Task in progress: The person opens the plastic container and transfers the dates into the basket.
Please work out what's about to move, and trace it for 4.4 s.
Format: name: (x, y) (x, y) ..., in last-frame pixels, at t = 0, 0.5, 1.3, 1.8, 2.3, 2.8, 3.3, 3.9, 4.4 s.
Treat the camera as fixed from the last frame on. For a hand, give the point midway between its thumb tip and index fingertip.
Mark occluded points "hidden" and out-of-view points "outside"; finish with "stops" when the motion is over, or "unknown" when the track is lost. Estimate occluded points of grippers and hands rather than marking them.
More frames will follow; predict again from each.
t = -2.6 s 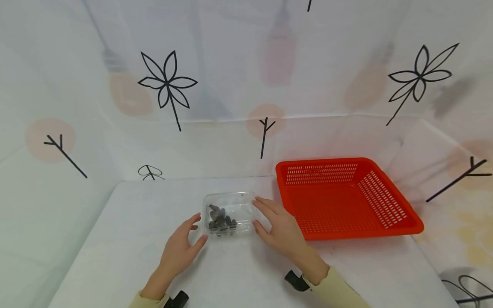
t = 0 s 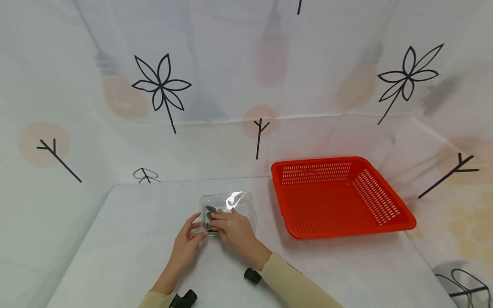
right hand: (219, 226) (219, 224) (217, 218) (219, 221) (239, 220) (249, 219) (246, 218) (258, 210) (250, 212)

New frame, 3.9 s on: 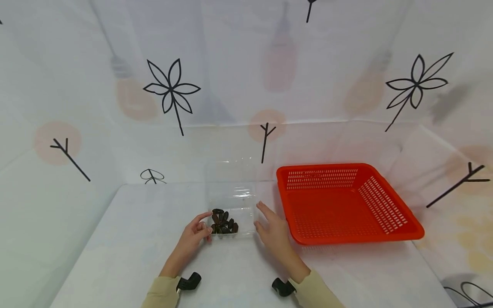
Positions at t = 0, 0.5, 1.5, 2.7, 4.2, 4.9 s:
dark brown date: (235, 228) (235, 228) (235, 228) (235, 228) (240, 217) (280, 191)
right hand: (262, 214) (255, 215) (235, 211) (241, 226) (248, 213) (290, 191)

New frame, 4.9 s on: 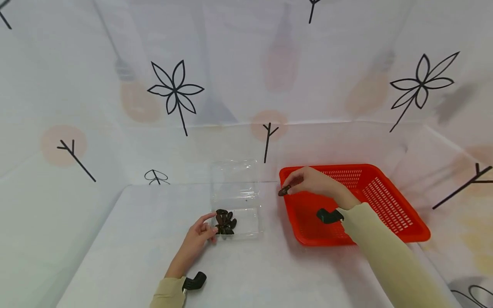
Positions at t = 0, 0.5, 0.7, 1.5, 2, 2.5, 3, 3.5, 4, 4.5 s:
dark brown date: (283, 192) (307, 196) (309, 196) (315, 207) (320, 211) stops
right hand: (293, 191) (318, 195) (319, 196) (322, 201) (319, 190) (300, 182) (272, 186) (251, 195) (242, 205) (241, 217)

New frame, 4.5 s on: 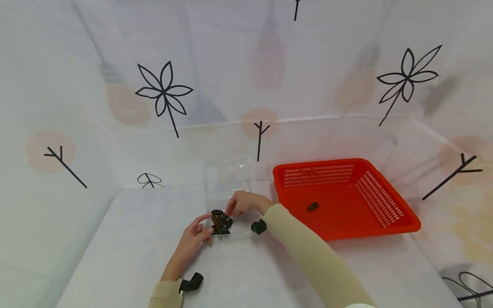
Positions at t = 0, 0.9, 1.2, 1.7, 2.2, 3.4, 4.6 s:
dark brown date: (229, 223) (233, 228) (232, 228) (233, 224) (237, 218) (291, 194) (324, 206)
right hand: (236, 217) (240, 227) (240, 228) (240, 223) (243, 217) (298, 196) (333, 201)

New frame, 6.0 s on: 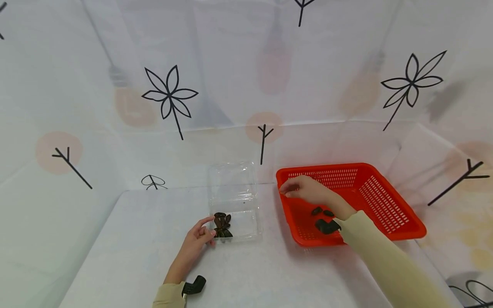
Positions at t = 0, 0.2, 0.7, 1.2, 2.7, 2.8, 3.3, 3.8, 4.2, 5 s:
dark brown date: (228, 218) (228, 218) (228, 218) (228, 218) (233, 226) (233, 227) (232, 226) (234, 222) (240, 218) (275, 198)
right hand: (290, 195) (283, 196) (261, 199) (244, 204) (242, 227) (242, 228) (241, 228) (243, 224) (249, 219) (285, 202)

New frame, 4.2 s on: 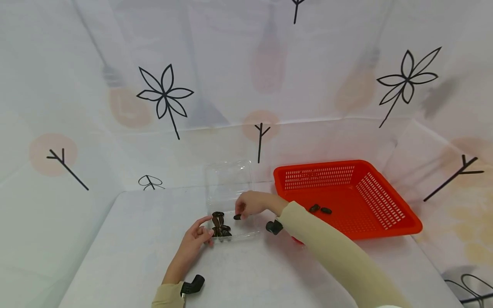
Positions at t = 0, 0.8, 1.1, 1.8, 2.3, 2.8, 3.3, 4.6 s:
dark brown date: (237, 217) (273, 197) (289, 198) (322, 199) (329, 205) stops
right hand: (247, 218) (282, 200) (299, 200) (331, 202) (340, 205) (336, 195) (314, 189) (252, 198)

